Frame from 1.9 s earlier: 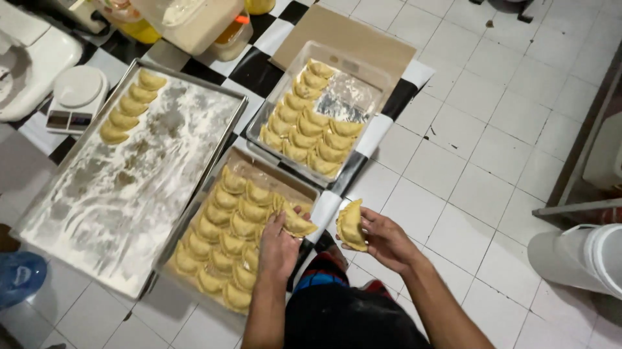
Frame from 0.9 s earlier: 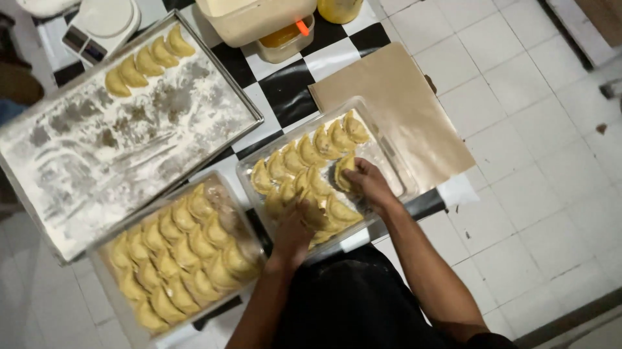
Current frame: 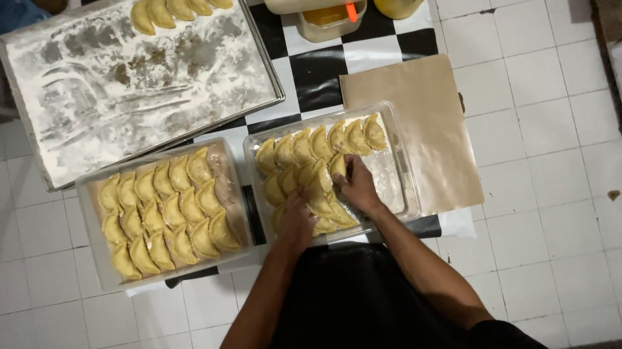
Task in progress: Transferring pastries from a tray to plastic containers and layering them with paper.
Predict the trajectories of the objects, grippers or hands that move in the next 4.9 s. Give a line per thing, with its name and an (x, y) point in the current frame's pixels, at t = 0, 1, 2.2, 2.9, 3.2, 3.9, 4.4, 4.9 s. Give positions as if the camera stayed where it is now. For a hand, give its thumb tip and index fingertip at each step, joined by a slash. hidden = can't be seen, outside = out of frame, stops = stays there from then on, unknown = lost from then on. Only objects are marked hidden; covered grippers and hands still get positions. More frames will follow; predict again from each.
yellow crescent pastry: (338, 168) (340, 169) (350, 160) (348, 160) (350, 164) (350, 173) stops
yellow crescent pastry: (319, 202) (327, 191) hidden (338, 161) (338, 162) hidden hidden (331, 176)
left hand: (322, 212)/(309, 190) (325, 189)/(318, 181) (347, 176)/(346, 180) (345, 179)/(345, 181) (343, 189)/(342, 184) (344, 162)/(345, 143) (363, 190)/(343, 139) (275, 150)/(267, 137)
right hand: (333, 177)/(342, 163) (338, 174)/(341, 171) (346, 168)/(351, 160) (350, 170)/(355, 161) (357, 171)/(358, 164) (442, 164)/(397, 123) (379, 165)/(351, 145) (279, 100)/(277, 125)

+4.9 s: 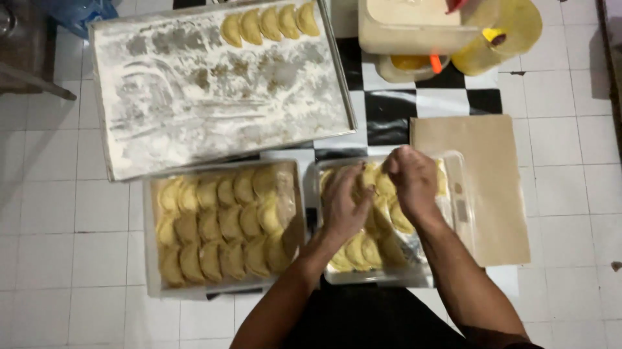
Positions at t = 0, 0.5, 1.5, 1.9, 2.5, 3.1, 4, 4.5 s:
yellow crescent pastry: (231, 30) (231, 30) (235, 20) (228, 19) (281, 75) (390, 217) hidden hidden
yellow crescent pastry: (308, 18) (308, 18) (305, 12) (304, 9) (348, 80) (439, 219) (414, 240) (412, 238)
left hand: (372, 188)/(362, 174) (255, 58)/(233, 38) (237, 32)/(225, 18) (235, 31)/(223, 14) (279, 69)/(277, 60) (402, 227)/(391, 209) (389, 267)/(391, 251) (396, 264)/(401, 258)
right hand: (403, 147)/(392, 169) (299, 80)/(298, 64) (301, 26)/(312, 12) (300, 23)/(311, 13) (356, 83)/(334, 68) (430, 228)/(433, 216) (409, 255)/(416, 238) (410, 255)/(413, 240)

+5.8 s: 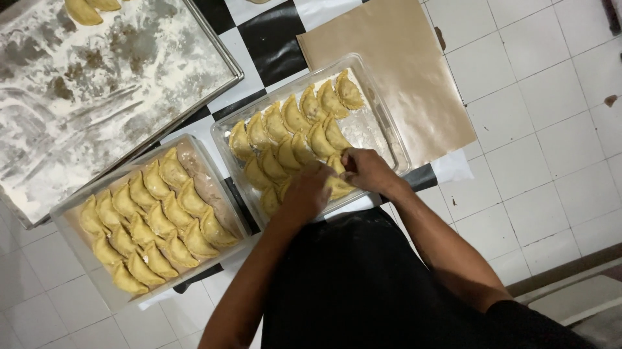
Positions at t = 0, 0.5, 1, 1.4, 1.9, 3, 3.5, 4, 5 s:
yellow crescent pastry: hidden hidden (343, 173) (346, 177) (352, 182) (344, 174) (341, 172) hidden hidden
yellow crescent pastry: (336, 165) (337, 147) (362, 146) (359, 151) (355, 155) (354, 165) (353, 164) (338, 157) hidden
left hand: (330, 189)/(332, 173) (347, 159)/(336, 137) (338, 192)/(329, 176) (340, 185)/(332, 171) (347, 180)/(349, 174) (337, 176)/(336, 168) (334, 191)/(333, 187) (310, 186)/(304, 176) (229, 157)/(240, 140)
right hand: (344, 180)/(345, 169) (343, 160)/(338, 153) (360, 154)/(370, 150) (358, 159)/(364, 153) (358, 169)/(360, 158) (363, 171)/(359, 160) (360, 174)/(357, 162) (331, 190)/(329, 174) (233, 129)/(234, 129)

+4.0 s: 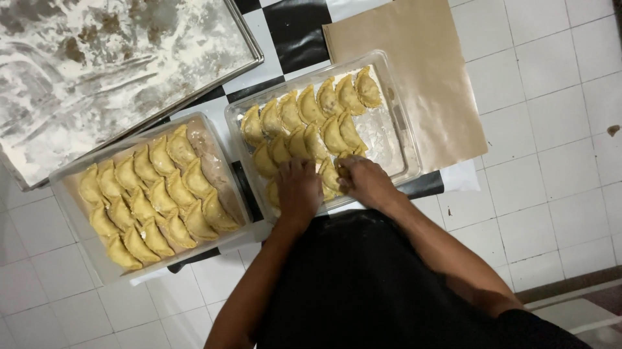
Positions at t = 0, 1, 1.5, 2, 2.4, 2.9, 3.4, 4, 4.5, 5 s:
yellow crescent pastry: (350, 155) hidden hidden hidden hidden hidden hidden hidden hidden (367, 174)
yellow crescent pastry: outside outside outside outside outside outside outside (52, 0) (92, 28) (252, 110)
pair of yellow crescent pastries: outside outside outside outside outside outside outside outside outside (333, 78)
left hand: (317, 181)/(312, 170) (245, 142)/(256, 126) outside outside outside outside outside outside (81, 16)/(77, 22) (255, 108)/(254, 97)
right hand: (339, 187)/(338, 171) (251, 114)/(251, 115) outside outside outside outside outside outside outside (329, 91)/(338, 76)

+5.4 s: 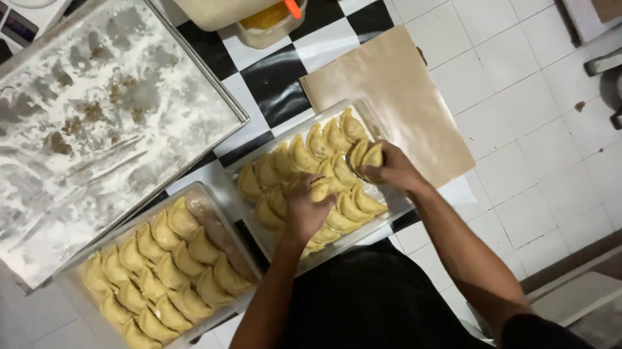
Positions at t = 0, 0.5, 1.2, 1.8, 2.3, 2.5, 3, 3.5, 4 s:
pair of yellow crescent pastries: (366, 158) (370, 158) (360, 158) (363, 161) (372, 168) (379, 180) (380, 183) (374, 183) (373, 187)
left hand: (336, 194)/(321, 175) (343, 198)/(350, 183) (343, 196)/(351, 186) (341, 198)/(347, 185) (350, 206)/(357, 186) (359, 220)/(367, 203) (363, 223)/(368, 205) (363, 222)/(373, 202) (357, 220)/(364, 203)
right hand: (359, 172)/(365, 153) (358, 177)/(366, 154) (354, 178)/(357, 159) (355, 178)/(365, 169) (371, 186)/(377, 163) (371, 202)/(375, 173) (379, 202)/(380, 175) (379, 204)/(377, 181) (374, 205)/(373, 184)

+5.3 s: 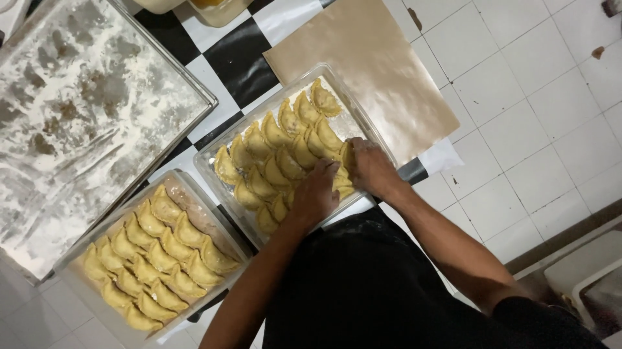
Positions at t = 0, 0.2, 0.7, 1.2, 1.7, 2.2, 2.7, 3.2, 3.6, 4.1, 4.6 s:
pair of yellow crescent pastries: (347, 154) (346, 154) (348, 155) (337, 128) (336, 110) (333, 111) (335, 113) (340, 117) stops
left hand: (338, 194)/(339, 165) (339, 197)/(342, 169) (339, 194)/(346, 174) (337, 139)/(327, 117) (325, 139)/(328, 135) (329, 137)/(328, 136) (327, 145)/(331, 132) (329, 145)/(332, 127) (335, 143)/(336, 118) (334, 143)/(327, 126) (340, 134)/(332, 115)
right hand: (353, 179)/(350, 149) (348, 172)/(350, 147) (355, 178)/(354, 150) (336, 141)/(337, 132) (340, 151)/(344, 113) (340, 156)/(343, 116) (344, 159)/(349, 121) (359, 176)/(358, 128) (363, 189)/(357, 155) (350, 162)/(339, 124) (345, 155)/(343, 118)

